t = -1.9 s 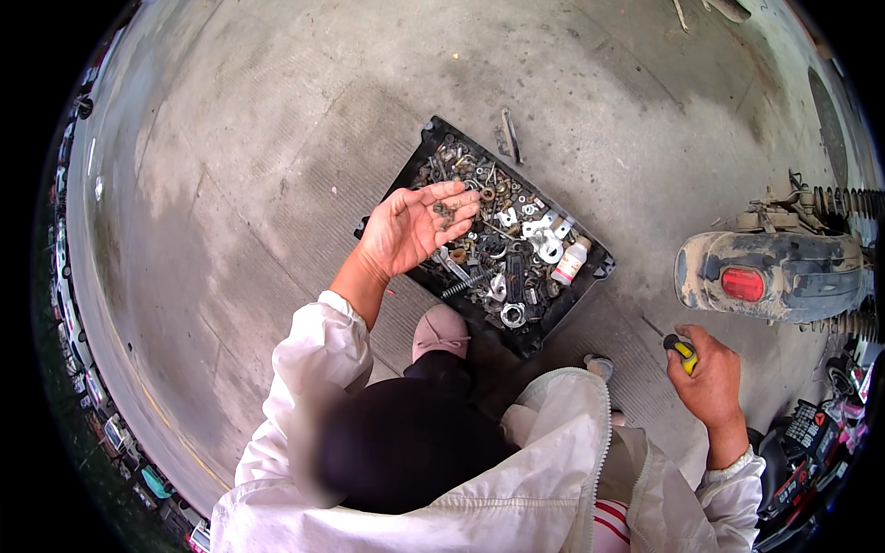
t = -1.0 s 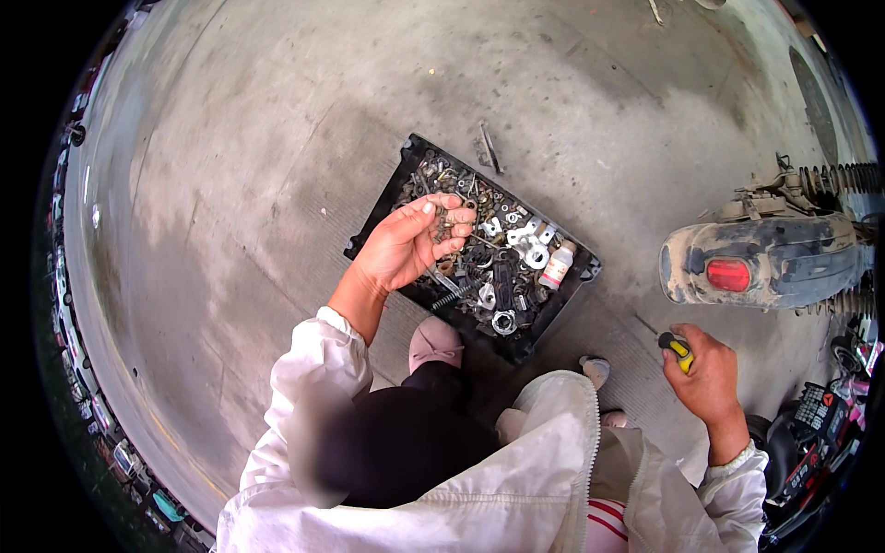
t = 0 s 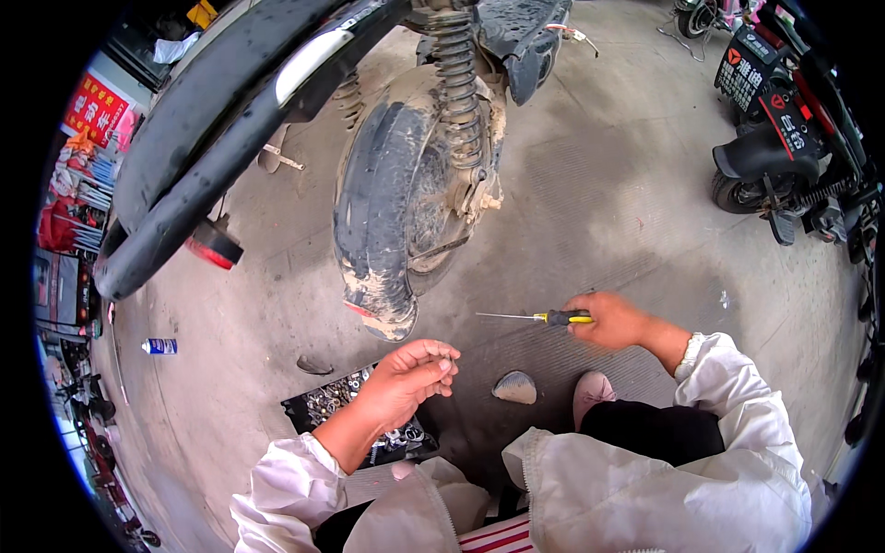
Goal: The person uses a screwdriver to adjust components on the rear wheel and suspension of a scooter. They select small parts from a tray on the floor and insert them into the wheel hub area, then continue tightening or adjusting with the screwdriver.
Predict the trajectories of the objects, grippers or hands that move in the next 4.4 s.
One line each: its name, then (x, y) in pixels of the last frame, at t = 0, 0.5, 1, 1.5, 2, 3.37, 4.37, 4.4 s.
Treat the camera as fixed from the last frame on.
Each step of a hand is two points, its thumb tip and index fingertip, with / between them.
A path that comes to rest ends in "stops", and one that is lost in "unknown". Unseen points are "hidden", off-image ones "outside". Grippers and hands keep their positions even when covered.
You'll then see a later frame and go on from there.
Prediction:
yellow and gray screwdriver: (545, 318) (574, 323) (542, 349) (539, 298) (563, 278) (547, 265) stops
muddy ribbed plastic axle cover: (514, 388) (514, 388) (509, 397) (530, 330) (539, 295) (531, 283) stops
handful of small screws: (404, 376) (478, 321) (485, 321) (492, 320) (498, 320) (492, 299) hidden hidden
left hand: (443, 361)/(454, 354) (475, 303)/(475, 306) (521, 413)/(518, 414) (509, 344)/(509, 340) (495, 302)/(496, 303) (514, 290)/(508, 283) stops
right hand: (575, 330)/(569, 314) (602, 347)/(591, 338) (560, 367)/(565, 360) (536, 327)/(540, 332) (549, 299)/(548, 306) (543, 297)/(551, 303) (542, 304)/(549, 309) (543, 304)/(549, 309)

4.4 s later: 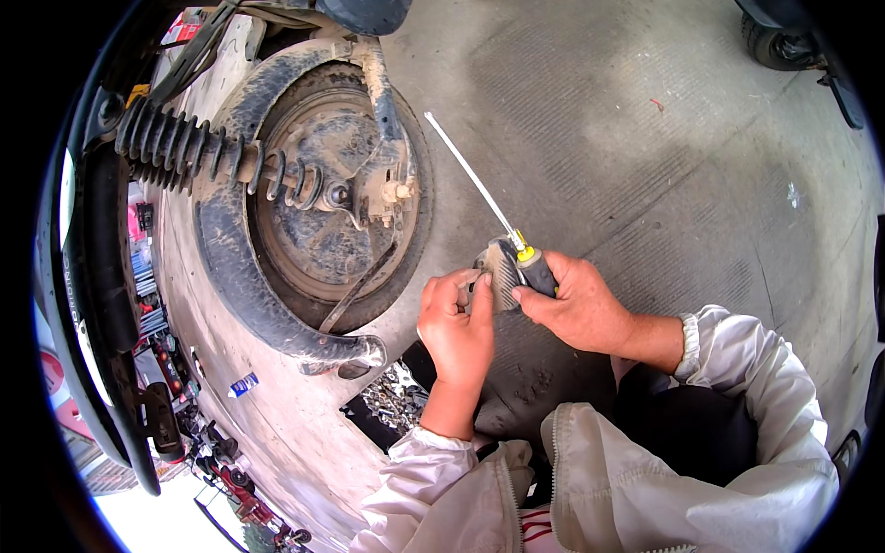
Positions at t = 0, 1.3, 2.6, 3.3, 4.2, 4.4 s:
yellow and gray screwdriver: (517, 239) (499, 173) (431, 158) (469, 175) (539, 228) (538, 229)
muddy ribbed plastic axle cover: (499, 272) (472, 228) (392, 227) (395, 226) (401, 222) (402, 222)
left hand: (485, 281)/(475, 275) (371, 262)/(385, 250) (354, 254)/(391, 270) (392, 247)/(401, 250) stops
right hand: (518, 294)/(533, 293) (491, 234)/(501, 239) (426, 213)/(432, 221) (481, 219)/(488, 215) (600, 256)/(577, 214) (596, 257)/(574, 215)

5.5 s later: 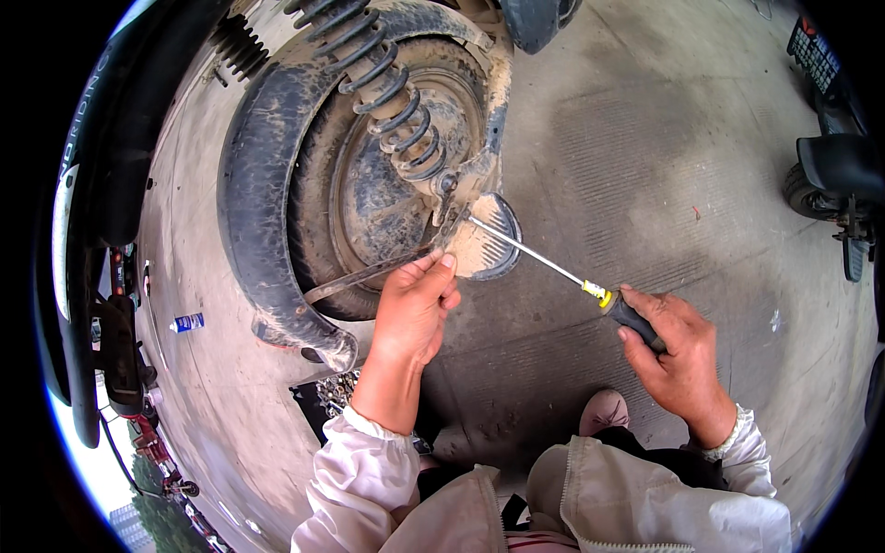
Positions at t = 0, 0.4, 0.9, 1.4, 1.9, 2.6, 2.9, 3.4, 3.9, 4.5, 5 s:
yellow and gray screwdriver: (592, 289) (593, 284) (592, 283) (592, 279) (597, 279) (596, 280) (588, 279) (589, 275) (598, 266) (602, 257) (592, 266)
muddy ribbed plastic axle cover: (485, 236) (483, 236) (485, 235) (485, 227) (486, 225) (485, 226) (476, 224) (471, 224) stops
left hand: (450, 256)/(455, 259) (444, 254)/(451, 255) (443, 249)/(447, 261) (443, 245)/(443, 245) (447, 240)/(447, 238) (442, 238)/(448, 234) (425, 247)/(436, 243) (413, 245)/(420, 239) stops
right hand: (628, 333)/(630, 291) (640, 334)/(641, 284) (638, 332)/(638, 280) (631, 318)/(629, 276) (630, 319)/(629, 279) (625, 321)/(622, 289) (636, 326)/(641, 301) (644, 328)/(653, 297) (683, 293)/(674, 278) (686, 297)/(679, 277) (677, 298)/(677, 281)

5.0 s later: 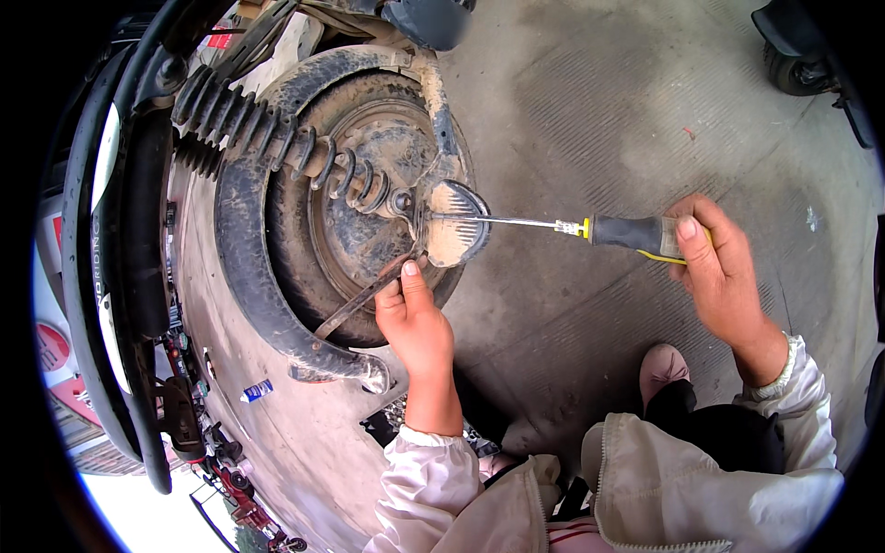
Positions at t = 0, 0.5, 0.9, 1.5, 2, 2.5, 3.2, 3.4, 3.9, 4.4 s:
yellow and gray screwdriver: (573, 228) (575, 227) (577, 229) (574, 238) (572, 235) (565, 236) (586, 308) (582, 313) (576, 325) (578, 325)
left hand: (407, 266)/(417, 258) (407, 264)/(421, 260) (428, 253)/(438, 257) (425, 253)/(430, 259) (423, 252)/(428, 261) (416, 257)/(425, 256) (416, 303)/(431, 285) (412, 307)/(432, 286) (401, 306)/(410, 287) (399, 303)/(411, 286)
right hand: (671, 232)/(670, 214) (674, 234)/(669, 217) (666, 244)/(662, 237) (644, 273)/(649, 232) (631, 261)/(644, 232) (625, 264)/(643, 255) (644, 337)/(650, 318) (639, 340)/(644, 319) (635, 353)/(637, 326) (636, 350)/(637, 326)

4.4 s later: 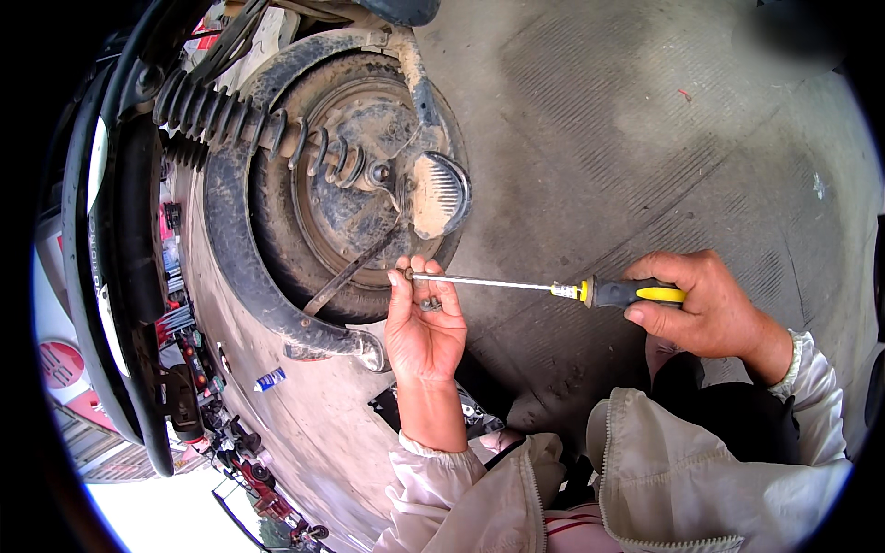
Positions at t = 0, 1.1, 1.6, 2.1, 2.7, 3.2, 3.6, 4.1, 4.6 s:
yellow and gray screwdriver: (568, 292) (567, 231) (563, 224) (566, 210) (585, 200) (579, 200) (577, 204) (575, 202) (569, 206)
small metal screw: (408, 274) (421, 209) (418, 208) (415, 206) (440, 204) (434, 207) (429, 206) stops
left hand: (388, 277)/(399, 260) (417, 223)/(421, 216) (420, 225)/(422, 218) (427, 228)/(446, 234) (461, 320)/(481, 314) (339, 458)/(356, 449) (335, 453)/(350, 447) (332, 448)/(346, 443) (332, 446)/(346, 439)
right hand: (631, 317)/(632, 291) (639, 278)/(632, 235) (637, 268)/(628, 227) (644, 240)/(621, 189) (678, 189)/(658, 189) (688, 181)/(667, 186) (680, 193)/(669, 190) (672, 200)/(663, 198) (666, 208)/(659, 181)

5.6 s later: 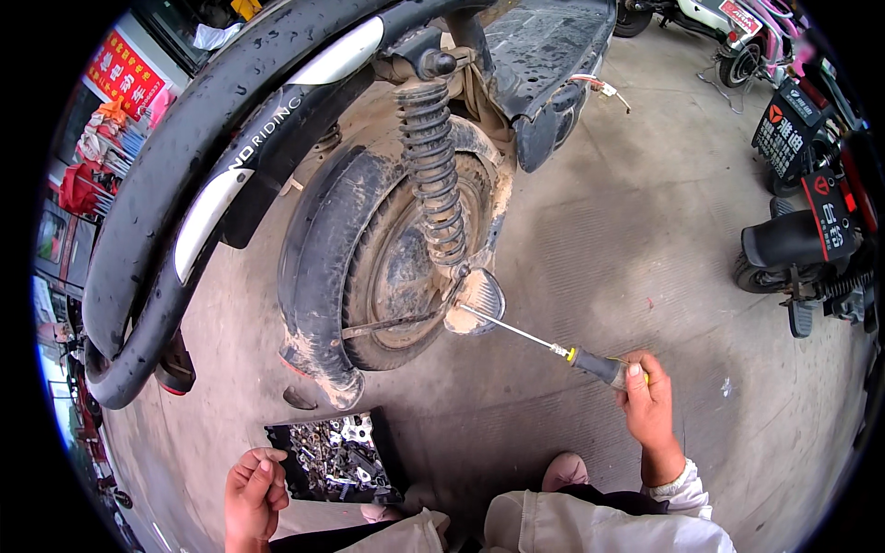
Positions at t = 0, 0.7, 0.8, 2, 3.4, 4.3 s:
left hand: (264, 458)/(279, 459) (448, 325)/(440, 318) (448, 321)/(444, 315) (448, 315)/(447, 308) (288, 492)/(293, 487) (275, 470)/(285, 463)
right hand: (617, 380)/(619, 366) (607, 400)/(618, 375) (605, 402)/(618, 374) (627, 367)/(615, 366) (635, 366)/(623, 360) (622, 381)/(612, 372)

